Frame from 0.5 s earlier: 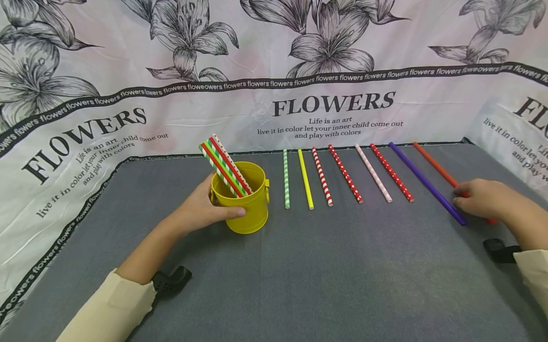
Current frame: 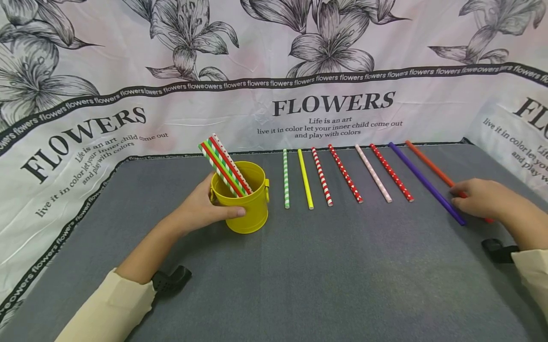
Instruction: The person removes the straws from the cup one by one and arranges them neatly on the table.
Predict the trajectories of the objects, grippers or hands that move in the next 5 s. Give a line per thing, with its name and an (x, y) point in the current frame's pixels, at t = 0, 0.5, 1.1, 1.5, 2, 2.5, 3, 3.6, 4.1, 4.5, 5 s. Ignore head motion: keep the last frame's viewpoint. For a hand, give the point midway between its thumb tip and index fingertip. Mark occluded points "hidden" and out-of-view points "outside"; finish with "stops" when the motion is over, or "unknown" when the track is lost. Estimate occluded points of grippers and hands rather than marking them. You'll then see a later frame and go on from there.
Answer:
white straw with red dots: (233, 163) (233, 163) (233, 163) (233, 163) (233, 163) (234, 162) (236, 164) (222, 167) (222, 168) (231, 148) (251, 117)

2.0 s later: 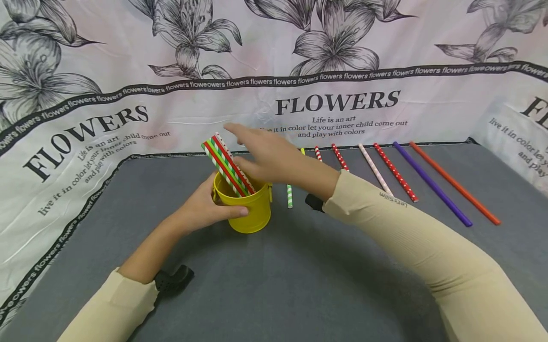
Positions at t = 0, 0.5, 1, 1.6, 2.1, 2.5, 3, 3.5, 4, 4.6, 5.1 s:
white straw with red dots: (235, 161) (237, 162) (239, 164) (225, 167) (225, 167) (234, 147) (255, 116) (276, 135) (286, 195) (294, 238) (298, 261)
right hand: (234, 145) (225, 142) (235, 140) (234, 181) (239, 186) (240, 162) (253, 129) (274, 140) (287, 190) (291, 226) (298, 259)

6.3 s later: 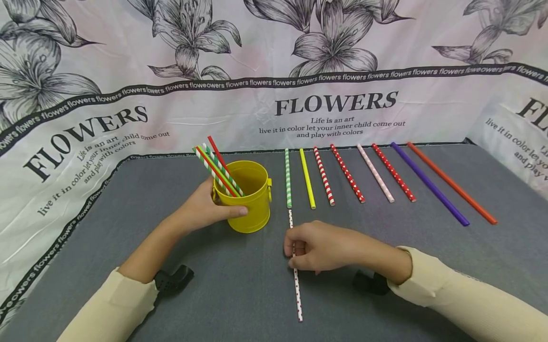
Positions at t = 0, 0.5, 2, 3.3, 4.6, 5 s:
lime green straw: (218, 170) (218, 170) (218, 170) (224, 170) (251, 134) (274, 125)
right hand: (295, 263) (287, 251) (212, 158) (239, 190) (253, 126) (279, 113)

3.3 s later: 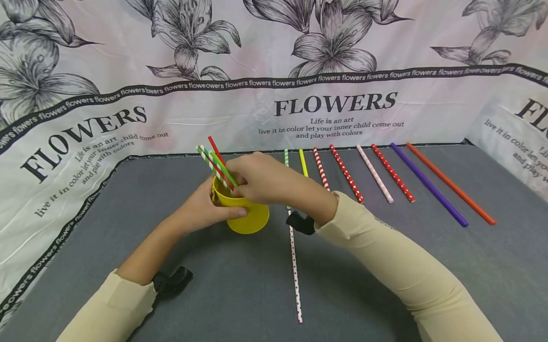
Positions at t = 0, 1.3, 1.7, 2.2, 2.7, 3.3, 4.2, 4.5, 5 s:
lime green straw: (223, 171) (250, 134) (274, 126) (283, 161) (298, 199) (314, 245) (325, 267) stops
right hand: (239, 190) (253, 126) (279, 113) (288, 140) (297, 187) (309, 227) (316, 248) (314, 248) (312, 246)

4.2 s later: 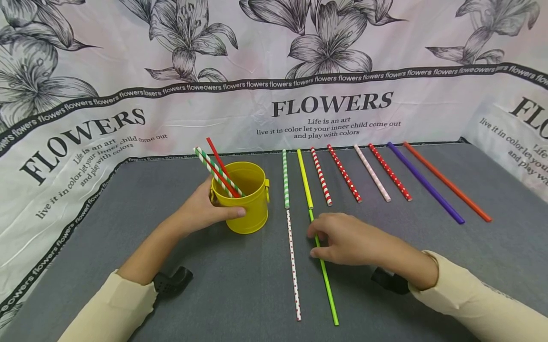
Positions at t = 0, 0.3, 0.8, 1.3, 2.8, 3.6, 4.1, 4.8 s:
dark green and white striped straw: (222, 172) (222, 172) (222, 172) (222, 172) (222, 172) (221, 170) (218, 170) (222, 158)
right hand: (314, 246) (313, 247) (310, 245) (276, 209) (212, 158) (226, 168) (237, 189) (232, 169)

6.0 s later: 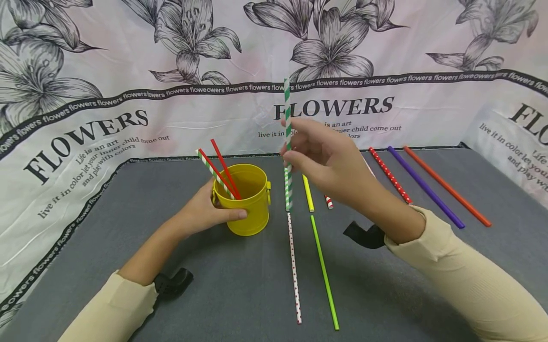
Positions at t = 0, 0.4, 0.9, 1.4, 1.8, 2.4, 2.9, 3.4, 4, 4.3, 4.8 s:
dark green and white striped straw: (289, 143) (315, 188) (328, 223) (339, 247) (342, 257) (350, 268) stops
light green and white striped straw: (215, 175) (215, 175) (215, 175) (215, 175) (215, 175) (215, 175) (215, 175) (215, 175) (214, 172) (230, 174) (226, 173)
right hand: (289, 142) (310, 181) (323, 214) (331, 234) (335, 243) (339, 252) (317, 223) (254, 169) (209, 163) (221, 156) (236, 183)

